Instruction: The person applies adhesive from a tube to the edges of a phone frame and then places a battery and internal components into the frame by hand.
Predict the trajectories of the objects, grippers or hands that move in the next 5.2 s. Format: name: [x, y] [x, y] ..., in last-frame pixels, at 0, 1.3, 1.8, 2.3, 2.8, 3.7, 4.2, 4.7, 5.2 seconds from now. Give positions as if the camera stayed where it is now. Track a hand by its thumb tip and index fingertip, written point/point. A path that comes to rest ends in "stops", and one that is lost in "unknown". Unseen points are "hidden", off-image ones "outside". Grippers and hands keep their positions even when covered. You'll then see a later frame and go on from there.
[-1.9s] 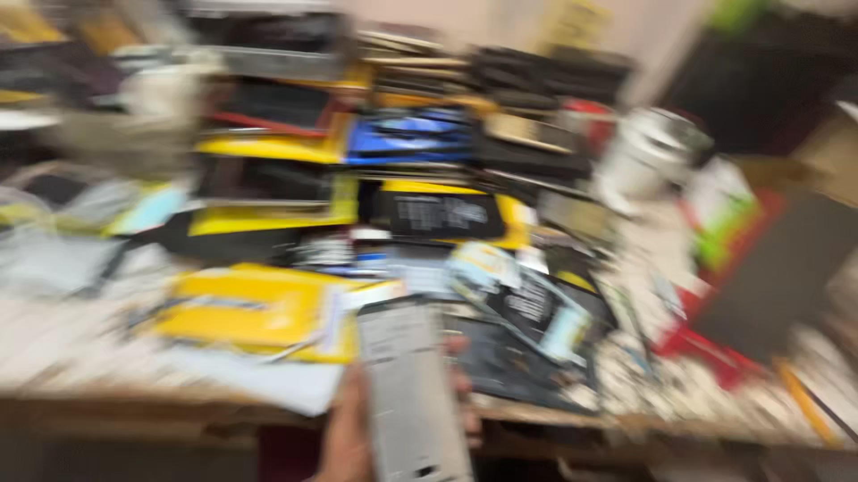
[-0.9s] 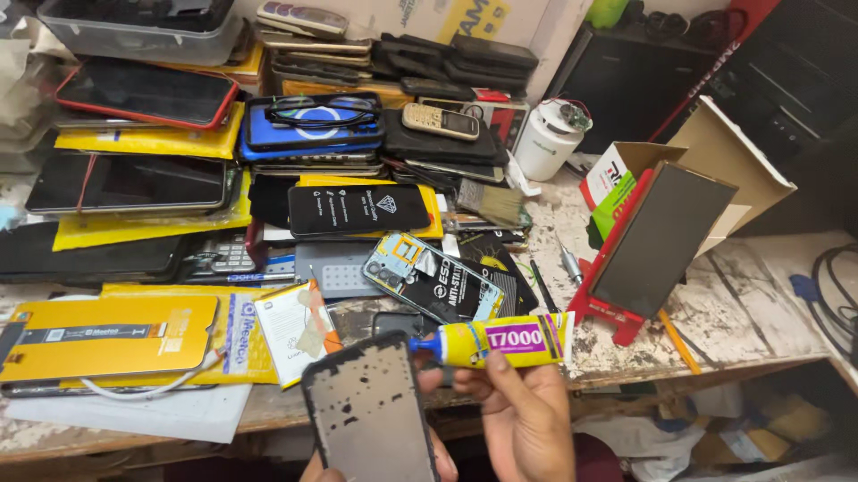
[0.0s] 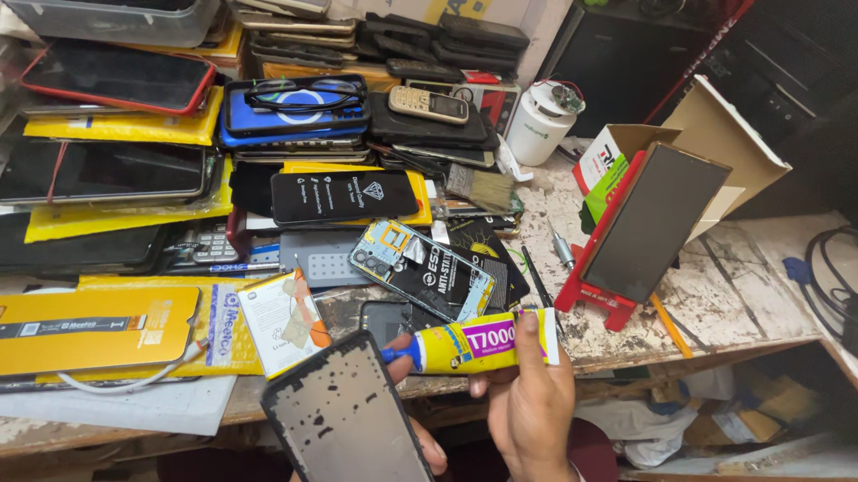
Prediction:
black phone frame with silver metal plate: [347, 426] [358, 437] [363, 431] [408, 439] [424, 438] [425, 442] [419, 449] [410, 455] [383, 462]
yellow T7000 adhesive tube: [477, 344] [501, 368] [548, 359] [513, 386] [488, 400] [485, 405] [482, 406] [478, 417] [471, 430]
left hand: [343, 402]/[396, 353] [311, 461]/[392, 367] [268, 440]/[382, 355] [339, 413]/[429, 397] [350, 415]/[391, 389] [355, 416]/[410, 388] [349, 417]/[396, 384] [342, 414]/[405, 381] [312, 407]/[407, 374]
right hand: [537, 320]/[509, 323] [513, 348]/[486, 349] [568, 340]/[513, 352] [501, 369]/[482, 368] [466, 392]/[474, 378] [458, 386]/[461, 383] [456, 385]/[458, 386] [452, 400]/[459, 397] [447, 411]/[451, 405]

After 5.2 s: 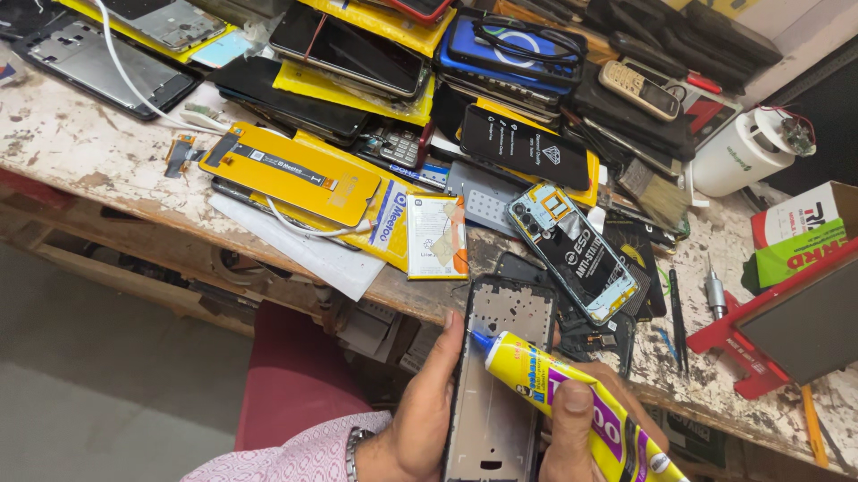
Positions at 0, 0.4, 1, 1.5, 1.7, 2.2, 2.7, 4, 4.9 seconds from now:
black phone frame with silver metal plate: [496, 388] [495, 383] [489, 346] [483, 335] [479, 326] [471, 299] [458, 274] [448, 273] [469, 362]
yellow T7000 adhesive tube: [581, 406] [575, 409] [563, 418] [556, 426] [553, 429] [549, 438] [549, 449] [596, 442] [688, 395]
left hand: [453, 312]/[544, 326] [452, 303]/[543, 323] [435, 286]/[522, 288] [421, 266]/[516, 268] [418, 258]/[518, 265] [402, 235]/[504, 236] [382, 224]/[488, 227] [359, 239]/[483, 243] [413, 286]/[513, 301]
right hand: [571, 376]/[560, 378] [567, 375]/[557, 380] [554, 383]/[549, 388] [548, 387]/[541, 390] [546, 391]/[536, 395] [542, 400]/[532, 411] [539, 413]/[533, 427] [589, 408]/[581, 416] [674, 375]/[656, 348]

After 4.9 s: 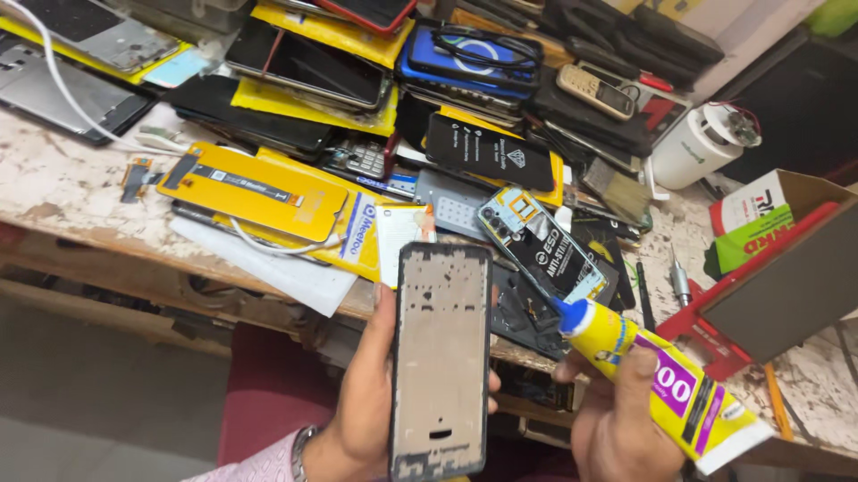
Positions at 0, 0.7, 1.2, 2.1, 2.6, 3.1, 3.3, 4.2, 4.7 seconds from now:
black phone frame with silver metal plate: [441, 361] [458, 377] [456, 377] [460, 371] [454, 370] [453, 364] [448, 361] [430, 333] [427, 314]
yellow T7000 adhesive tube: [654, 375] [593, 365] [603, 364] [590, 356] [585, 360] [569, 366] [560, 371] [534, 389] [542, 395]
left hand: [380, 289]/[481, 296] [397, 311]/[496, 338] [391, 314]/[494, 333] [410, 333]/[465, 304] [409, 328]/[456, 297] [412, 319]/[461, 302] [406, 314]/[460, 295] [385, 274]/[454, 268] [376, 256]/[450, 258]
right hand: [641, 357]/[623, 331] [568, 330]/[580, 327] [580, 329]/[589, 327] [566, 323]/[571, 323] [562, 328]/[566, 330] [550, 340]/[557, 341] [541, 346]/[552, 347] [517, 366]/[526, 358] [521, 374]/[537, 367]

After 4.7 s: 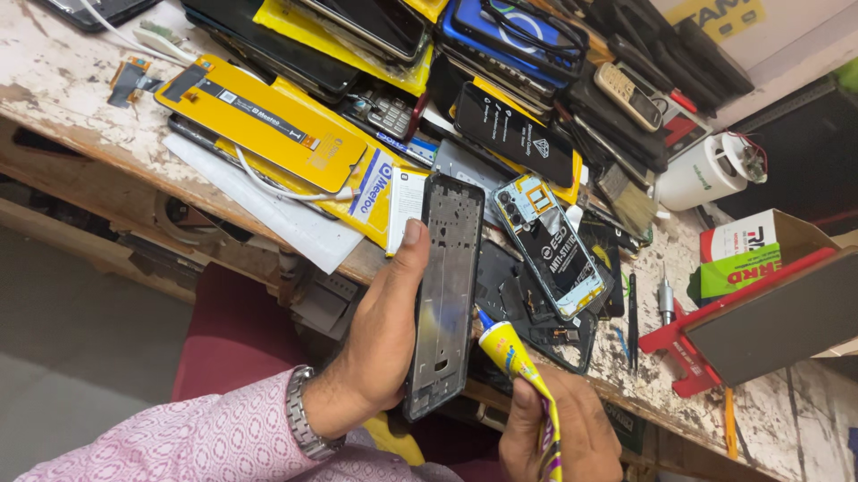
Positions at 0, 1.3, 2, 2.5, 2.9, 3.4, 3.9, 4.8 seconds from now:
black phone frame with silver metal plate: [446, 295] [445, 295] [436, 280] [430, 271] [428, 267] [416, 326] [437, 345] [438, 349]
yellow T7000 adhesive tube: [540, 392] [537, 391] [535, 407] [534, 422] [536, 430] [614, 413] [609, 404] [607, 401]
left hand: [407, 226]/[476, 242] [403, 229]/[476, 241] [393, 216]/[469, 250] [380, 208]/[455, 242] [375, 208]/[458, 243] [364, 223]/[481, 237] [394, 253]/[507, 286] [395, 258]/[510, 294]
right hand: [523, 369]/[538, 365] [523, 373]/[537, 365] [515, 386]/[526, 381] [516, 403]/[526, 398] [519, 411]/[525, 404] [609, 396]/[604, 372] [599, 388]/[594, 367] [594, 384]/[595, 360]

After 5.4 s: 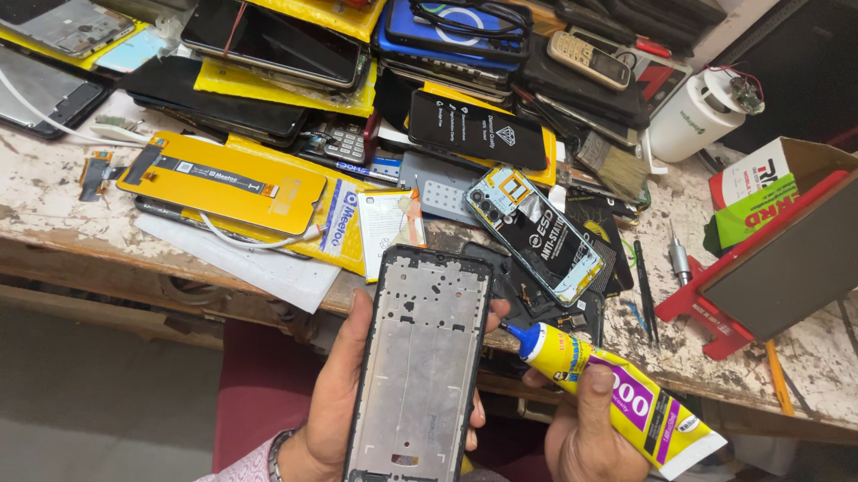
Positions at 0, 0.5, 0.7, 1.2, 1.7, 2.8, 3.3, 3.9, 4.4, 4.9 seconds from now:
black phone frame with silver metal plate: [418, 367] [424, 369] [429, 372] [423, 367] [421, 369] [330, 329] [163, 336] [89, 346] [46, 414] [79, 408]
yellow T7000 adhesive tube: [618, 387] [612, 375] [597, 381] [620, 387] [617, 383] hidden hidden hidden hidden hidden
left hand: [355, 288]/[481, 298] [361, 289]/[486, 303] [371, 292]/[490, 306] [359, 287]/[482, 296] [357, 291]/[482, 301] [231, 267]/[367, 245] outside/[183, 229] outside/[103, 242] outside/[47, 304] outside/[81, 304]
right hand: [600, 371]/[596, 347] [596, 359]/[582, 340] [582, 365]/[572, 344] [603, 371]/[596, 348] [602, 367]/[592, 345] [708, 333]/[737, 333] unknown

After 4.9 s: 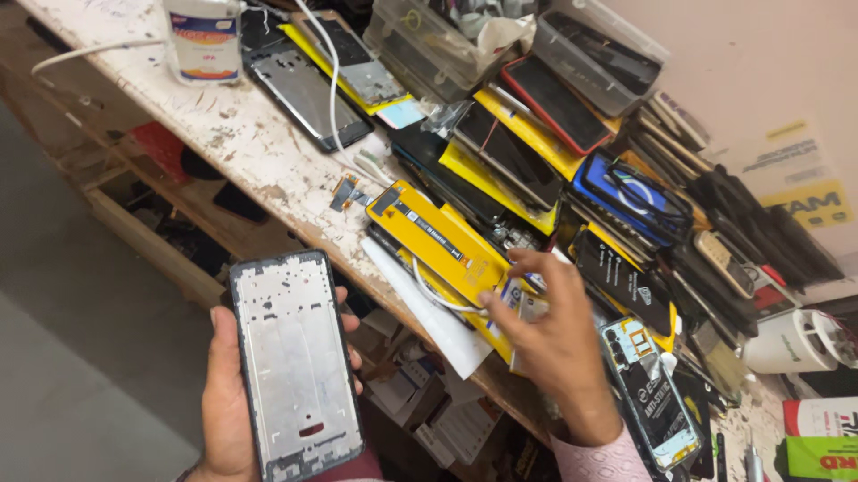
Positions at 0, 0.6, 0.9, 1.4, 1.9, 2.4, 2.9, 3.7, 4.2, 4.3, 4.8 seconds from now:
black phone frame with silver metal plate: [296, 367] [305, 372] [304, 372] [328, 370] [414, 391] [544, 446] [484, 377] [519, 385] [556, 412] [555, 418] [560, 420]
yellow-backed phone display panel: [437, 245] [490, 214] [514, 229] [504, 216] [607, 312] [633, 358] [687, 405] outside [634, 467] [644, 462] [603, 443]
left hand: [211, 311]/[327, 288] [224, 312]/[341, 297] [216, 318]/[340, 300] [241, 307]/[372, 297] [311, 318]/[486, 326] [473, 389]/[530, 402] [428, 324]/[523, 313] [493, 384]/[531, 332] [540, 458]/[558, 360] [547, 463]/[558, 363] outside/[565, 368]
right hand: [482, 302]/[508, 278] [524, 264]/[569, 203] [534, 251]/[576, 172] [470, 243]/[558, 144] [651, 336]/[595, 260] [683, 414]/[614, 359] [702, 448]/[664, 359] outside/[637, 477] outside/[645, 467] outside/[646, 462] outside/[621, 433]

